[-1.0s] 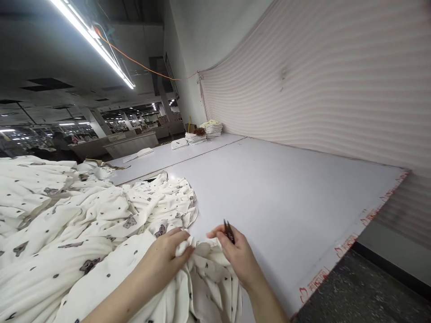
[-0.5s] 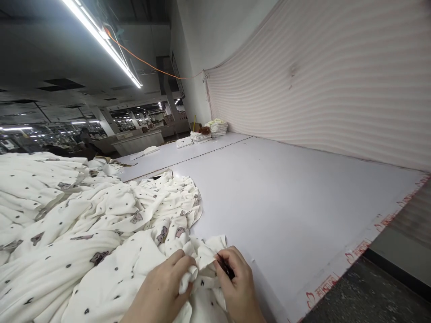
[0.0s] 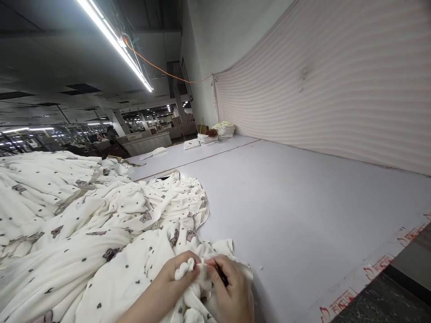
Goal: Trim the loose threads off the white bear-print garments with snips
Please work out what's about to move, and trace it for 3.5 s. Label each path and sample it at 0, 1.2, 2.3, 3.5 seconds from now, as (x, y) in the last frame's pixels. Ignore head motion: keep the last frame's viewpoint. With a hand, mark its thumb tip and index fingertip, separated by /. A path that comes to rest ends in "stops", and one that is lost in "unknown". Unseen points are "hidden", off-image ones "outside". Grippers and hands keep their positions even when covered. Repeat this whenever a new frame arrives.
black thread snips: (222, 275) (220, 279) (224, 279) (222, 285)
left hand: (202, 262)/(202, 272) (203, 269)/(201, 276) (208, 270)/(215, 270) (198, 263)/(200, 262)
right hand: (212, 266)/(207, 270) (210, 283)/(206, 268) (218, 276)/(212, 275) (215, 282)/(210, 268)

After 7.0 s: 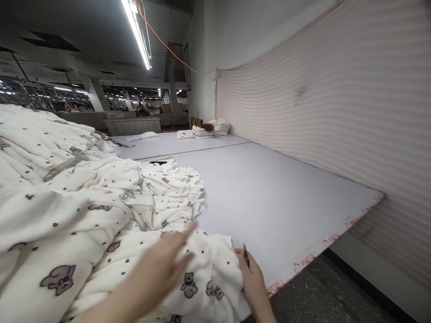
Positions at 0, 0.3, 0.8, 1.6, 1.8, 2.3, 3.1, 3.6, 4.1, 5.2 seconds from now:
black thread snips: (246, 257) (260, 282) (239, 264) (233, 287) (226, 308) (235, 294) (230, 285) (232, 256) (250, 249) (207, 311)
white bear-print garment: (185, 278) (182, 269) (171, 293) (167, 289) (166, 288) (166, 289) (168, 285) (166, 277) (177, 276) (159, 285)
left hand: (198, 248)/(199, 225) (206, 275)/(205, 281) (174, 286)/(171, 301) (207, 291)/(209, 300) (207, 291)/(209, 299) (215, 294)/(213, 299) (215, 291)/(212, 299) (210, 283)/(215, 283) unknown
right hand: (239, 251)/(234, 251) (252, 278)/(243, 273) (235, 262)/(230, 259) (223, 280)/(224, 282) (216, 305)/(213, 295) (224, 295)/(220, 290) (229, 286)/(226, 291) (228, 256)/(227, 251) (238, 248)/(234, 247) (199, 307)/(198, 310)

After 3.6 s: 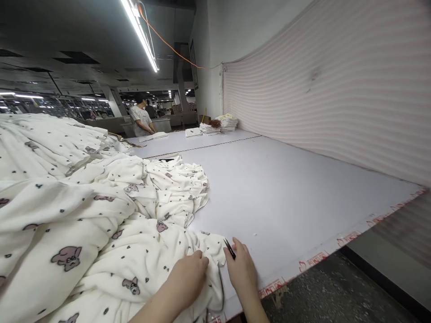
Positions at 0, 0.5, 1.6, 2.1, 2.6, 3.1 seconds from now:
black thread snips: (230, 249) (244, 242) (195, 299) (208, 296) (205, 292) (192, 290)
white bear-print garment: (165, 265) (173, 264) (154, 271) (151, 274) (149, 276) (144, 271)
right hand: (226, 249)/(225, 244) (231, 240)/(229, 239) (187, 294)/(187, 297) (197, 298)/(194, 291) (193, 295)/(189, 293) (179, 289)/(182, 287)

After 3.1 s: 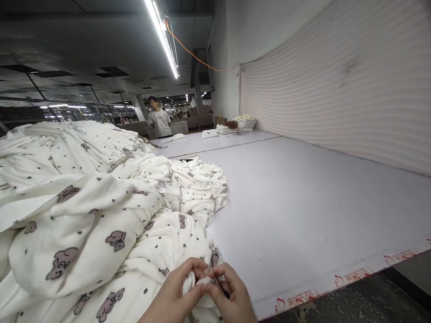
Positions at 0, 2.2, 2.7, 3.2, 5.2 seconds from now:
black thread snips: (220, 284) (190, 264) (177, 281) outside outside
white bear-print garment: (175, 260) (105, 313) (105, 313) (136, 285) (162, 272)
left hand: (207, 279)/(207, 270) (35, 222)/(46, 206) (33, 264)/(49, 229) (113, 244)/(111, 224) (141, 316)/outside
right hand: (208, 282)/(210, 280) (181, 260)/(179, 260) (159, 279)/(157, 270) outside outside

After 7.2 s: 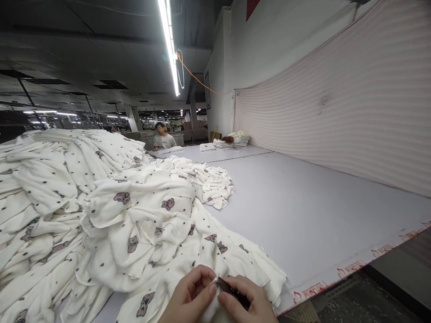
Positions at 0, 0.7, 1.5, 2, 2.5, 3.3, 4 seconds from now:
black thread snips: (232, 293) (258, 280) (260, 284) (262, 294) (234, 290) (238, 281) (258, 289)
white bear-print garment: (199, 260) (199, 263) (216, 259) (215, 262) (210, 258) (211, 254) hidden
left hand: (216, 283)/(215, 284) (170, 228)/(171, 227) (209, 261)/(206, 266) (214, 282)/(222, 281) (219, 274)/(219, 280) (224, 272)/(225, 275) unknown
right hand: (221, 295)/(216, 287) (246, 278)/(244, 280) (253, 285)/(247, 277) (253, 281)/(252, 285) (225, 281)/(222, 278) (225, 279)/(219, 274) (250, 289)/(247, 285)

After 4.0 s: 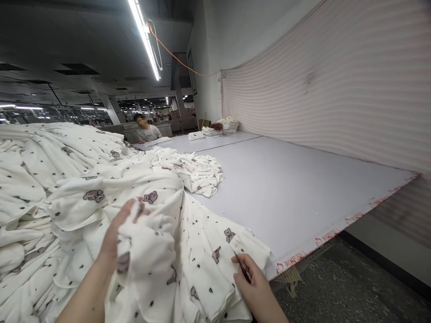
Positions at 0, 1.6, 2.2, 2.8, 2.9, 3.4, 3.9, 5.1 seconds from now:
black thread snips: (242, 267) outside (209, 256) (210, 266) (207, 270) (208, 252) (205, 267) (217, 296)
white bear-print garment: hidden (161, 299) (176, 257) (179, 249) (180, 249) (179, 248) (177, 247) (181, 260)
right hand: (234, 269)/(233, 265) outside/(204, 295) (207, 259)/(205, 259) (196, 266)/(200, 262) (195, 266)/(200, 263) (197, 252)/(200, 252) (193, 264)/(192, 262) (205, 289)/(203, 289)

